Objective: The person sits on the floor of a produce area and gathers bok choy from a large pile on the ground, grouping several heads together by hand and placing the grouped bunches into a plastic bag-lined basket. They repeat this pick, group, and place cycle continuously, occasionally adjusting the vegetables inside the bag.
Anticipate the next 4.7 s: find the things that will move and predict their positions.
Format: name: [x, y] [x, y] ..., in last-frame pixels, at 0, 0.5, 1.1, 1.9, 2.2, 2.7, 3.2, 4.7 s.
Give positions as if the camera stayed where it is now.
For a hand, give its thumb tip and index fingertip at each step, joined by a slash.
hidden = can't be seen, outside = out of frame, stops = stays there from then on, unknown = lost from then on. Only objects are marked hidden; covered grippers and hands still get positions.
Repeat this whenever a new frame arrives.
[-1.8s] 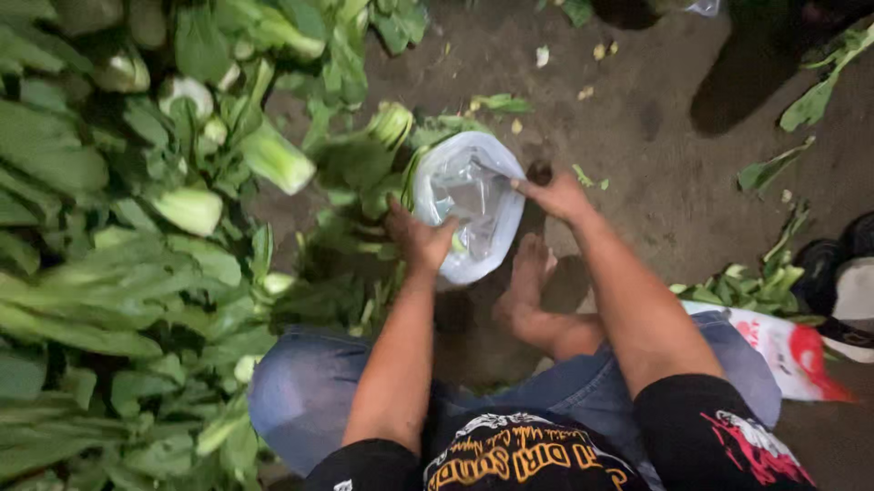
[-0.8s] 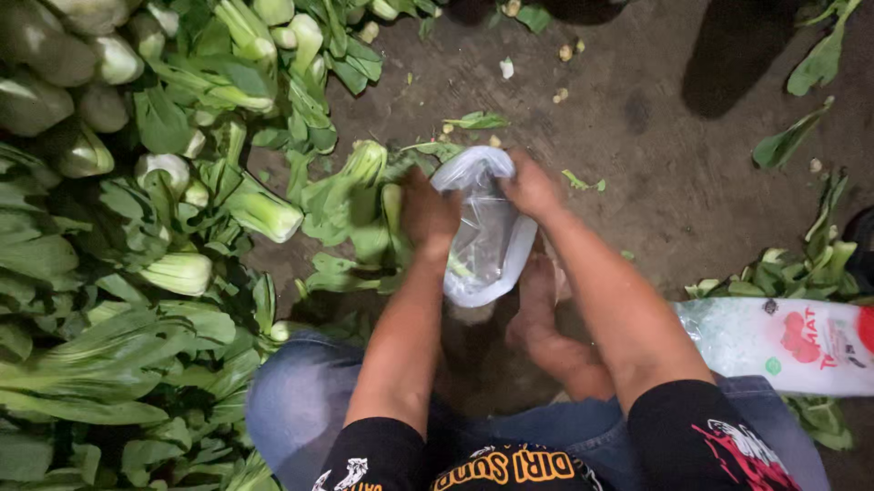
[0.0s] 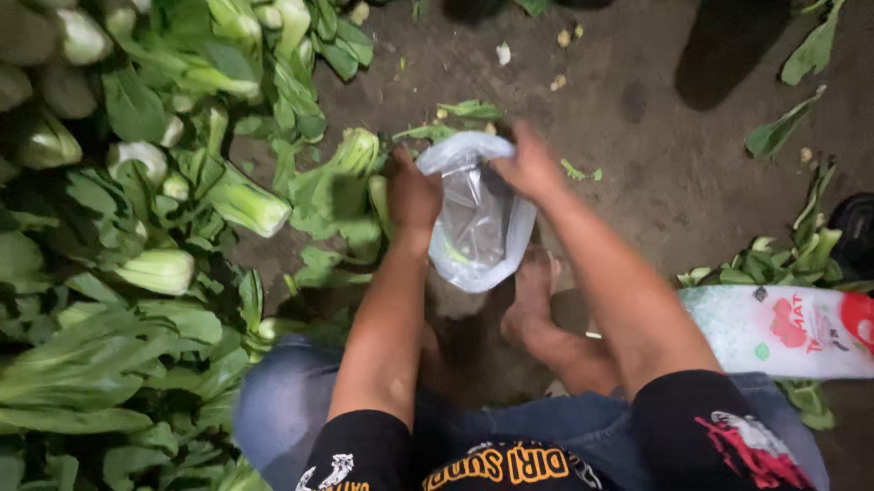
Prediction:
clear plastic bag with rolled rim: [477, 211] [455, 212] [495, 204] [431, 246] stops
bunch of bok choy: [335, 180] [335, 180] [338, 181] [220, 330] [87, 422] outside [77, 439] outside
left hand: [436, 168]/[398, 142] [451, 245]/[423, 226] [404, 187]/[368, 172] [256, 287]/[206, 242] [153, 349]/[60, 272] outside outside outside
right hand: [492, 160]/[506, 121] [493, 243]/[501, 235] [480, 168]/[479, 130] [289, 236]/[203, 188] [147, 299]/[67, 235] [31, 68]/outside [156, 49]/outside unknown

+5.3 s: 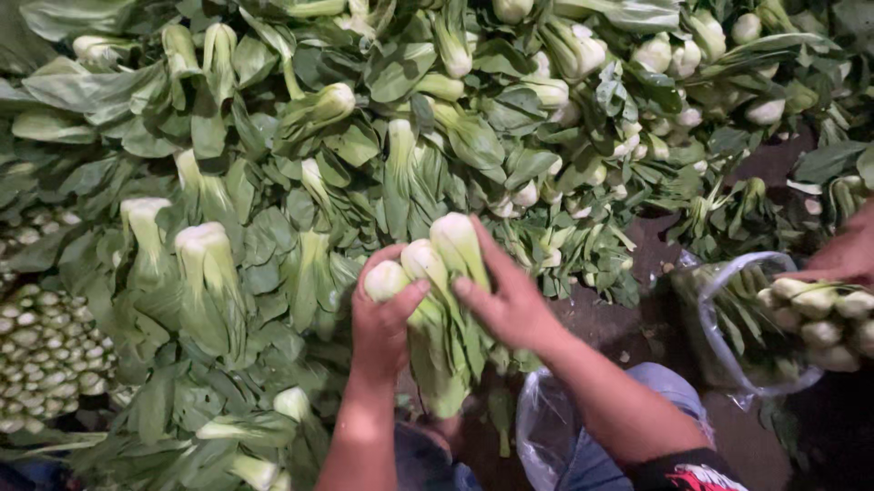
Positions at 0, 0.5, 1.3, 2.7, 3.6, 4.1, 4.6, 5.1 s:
clear plastic bag with rolled rim: [549, 423] [549, 423] [549, 423] [549, 423] [567, 431] [564, 452] [571, 459] [562, 458]
bunch of bok choy: [434, 300] [383, 331] [373, 306] [467, 293] [668, 388] [638, 485] [566, 454] [553, 448]
left hand: [421, 284]/[407, 251] [374, 327]/[371, 300] [345, 303]/[344, 269] [450, 305]/[444, 261] [552, 399]/[535, 366] outside [519, 419]/[514, 392] [515, 427]/[506, 398]
right hand: [455, 289]/[476, 222] [389, 327]/[414, 258] [503, 128]/[500, 102] [499, 290]/[532, 214] [649, 424]/[719, 372] outside/[694, 490] outside/[588, 436] outside/[582, 434]

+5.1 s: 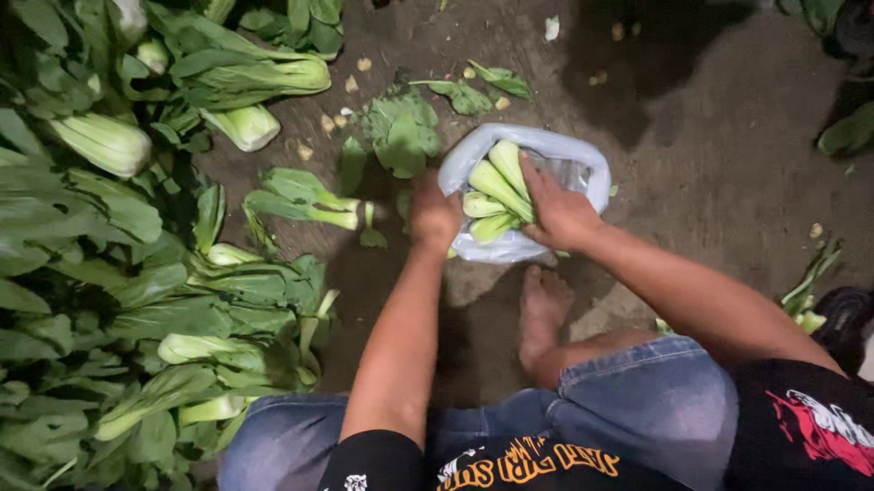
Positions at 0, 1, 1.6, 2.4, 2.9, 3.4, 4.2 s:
clear plastic bag with rolled rim: [522, 191] [520, 190] [510, 182] [508, 179] [504, 181] [450, 195] [450, 195]
bunch of bok choy: [503, 191] [486, 192] [488, 190] [500, 172] [493, 177] [425, 209] [425, 209]
bunch of bok choy: [259, 78] [259, 78] [259, 78] [259, 78] [259, 78] [259, 78] [217, 379]
left hand: [456, 189]/[430, 163] [455, 187]/[430, 166] [447, 178]/[431, 163] [451, 204]/[425, 187] [456, 224]/[434, 203] [319, 90]/[315, 68] [221, 371]/[163, 350]
right hand: [531, 233]/[531, 154] [506, 238]/[510, 153] [496, 197]/[483, 136] [473, 217]/[457, 158] [484, 233]/[480, 212] [477, 200]/[472, 176] [283, 189]/[262, 138]

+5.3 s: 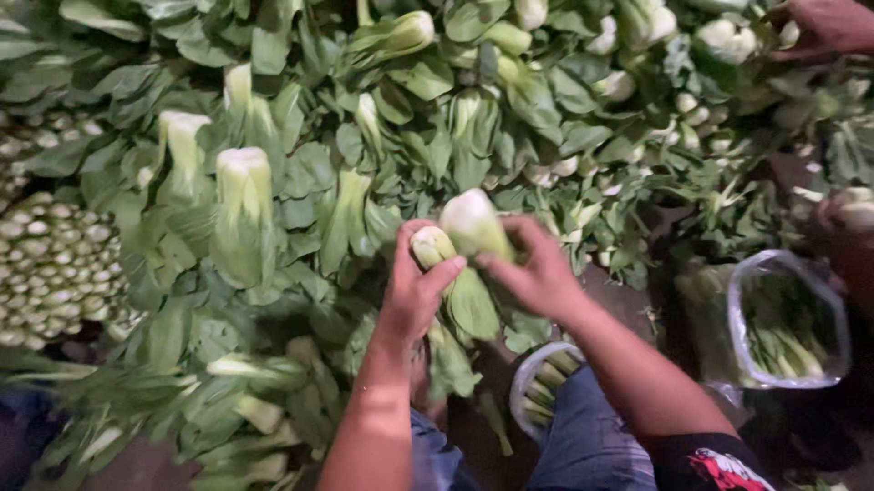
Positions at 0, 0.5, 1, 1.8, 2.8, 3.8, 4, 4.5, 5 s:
bunch of bok choy: [453, 280] [431, 279] [477, 319] [453, 267] [450, 262] [404, 277] [379, 281] [371, 277] [400, 280]
large bok choy head: [478, 235] [439, 227] hidden hidden hidden hidden hidden hidden hidden
left hand: [455, 259]/[432, 215] [418, 245]/[397, 199] [507, 323]/[492, 288] [452, 261]/[438, 206] [431, 247]/[428, 216] [402, 285]/[405, 250] [370, 288]/[373, 254] [352, 298]/[348, 257] [393, 301]/[380, 254]
right hand: [487, 255]/[495, 223] [453, 250]/[450, 221] [451, 87]/[450, 88] [490, 249]/[466, 200] [540, 192]/[547, 162] [431, 297]/[447, 244] [430, 295]/[425, 249] [491, 230]/[496, 204] [525, 296]/[526, 249]

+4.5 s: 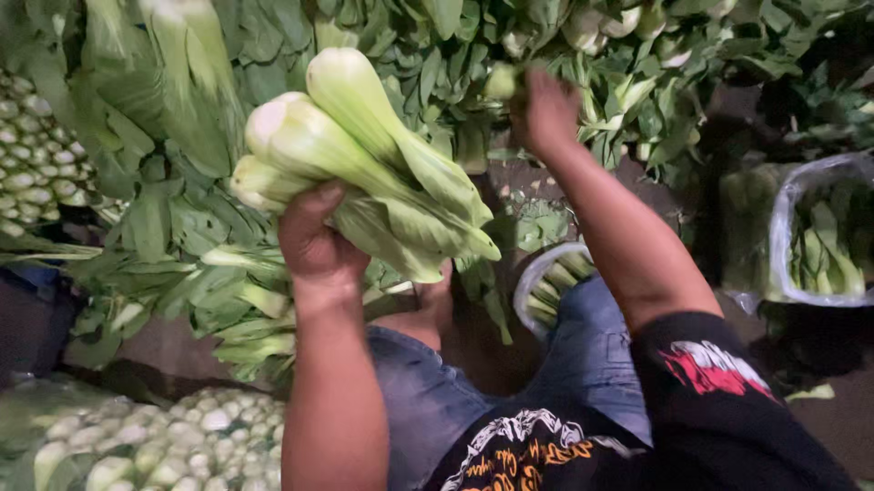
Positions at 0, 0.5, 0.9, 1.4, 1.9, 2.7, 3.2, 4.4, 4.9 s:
bunch of bok choy: [358, 164] [394, 170] [451, 184] [527, 170] [549, 187] [594, 185] [683, 246] [563, 287] [561, 288]
left hand: [330, 191]/[325, 138] [380, 197]/[364, 135] [434, 199]/[439, 131] [490, 188]/[500, 128] [507, 193]/[531, 135] [575, 213]/[588, 185] [524, 289]/[513, 290] [504, 264]/[496, 245] [505, 271]/[490, 248]
right hand: [513, 106]/[522, 70] [545, 193]/[554, 132] [573, 151]/[601, 106] [573, 171]/[641, 91] [642, 163]/[658, 102] [559, 264]/[694, 170] [657, 278]/[737, 237] [572, 327]/[594, 272] [570, 327]/[600, 279]

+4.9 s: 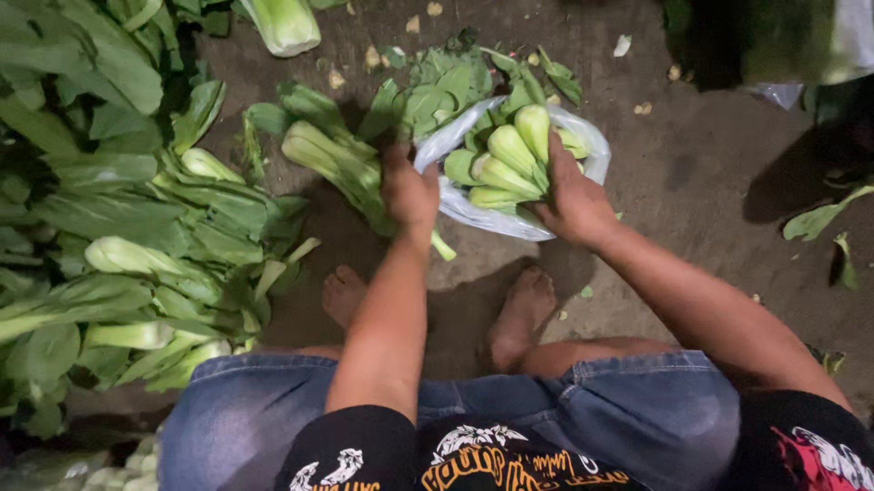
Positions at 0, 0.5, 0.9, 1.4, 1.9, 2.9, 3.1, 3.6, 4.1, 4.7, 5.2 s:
bunch of bok choy: [508, 161] [491, 162] [482, 166] [492, 168] [518, 151] [516, 170] [513, 171] [506, 167] stops
single bok choy head: [335, 164] [335, 164] [335, 164] [335, 164] [335, 164] [335, 164] [335, 164] [335, 164] [341, 152] [212, 114] outside
left hand: [434, 162]/[401, 138] [434, 186]/[406, 156] [436, 165]/[416, 146] [443, 139]/[437, 125] [452, 119]/[440, 111] [440, 192]/[429, 180] [437, 199]/[424, 187] [441, 199]/[435, 196] [352, 122]/[315, 119] [252, 148]/[217, 76] outside
right hand: [535, 209]/[556, 127] [506, 207]/[520, 123] [497, 222]/[514, 134] [485, 158]/[500, 110] [468, 169]/[486, 122] [475, 213]/[471, 196] [479, 214]/[470, 194] [466, 212]/[466, 195] [472, 213]/[470, 194] [395, 110]/[404, 86] [290, 116]/[296, 98]

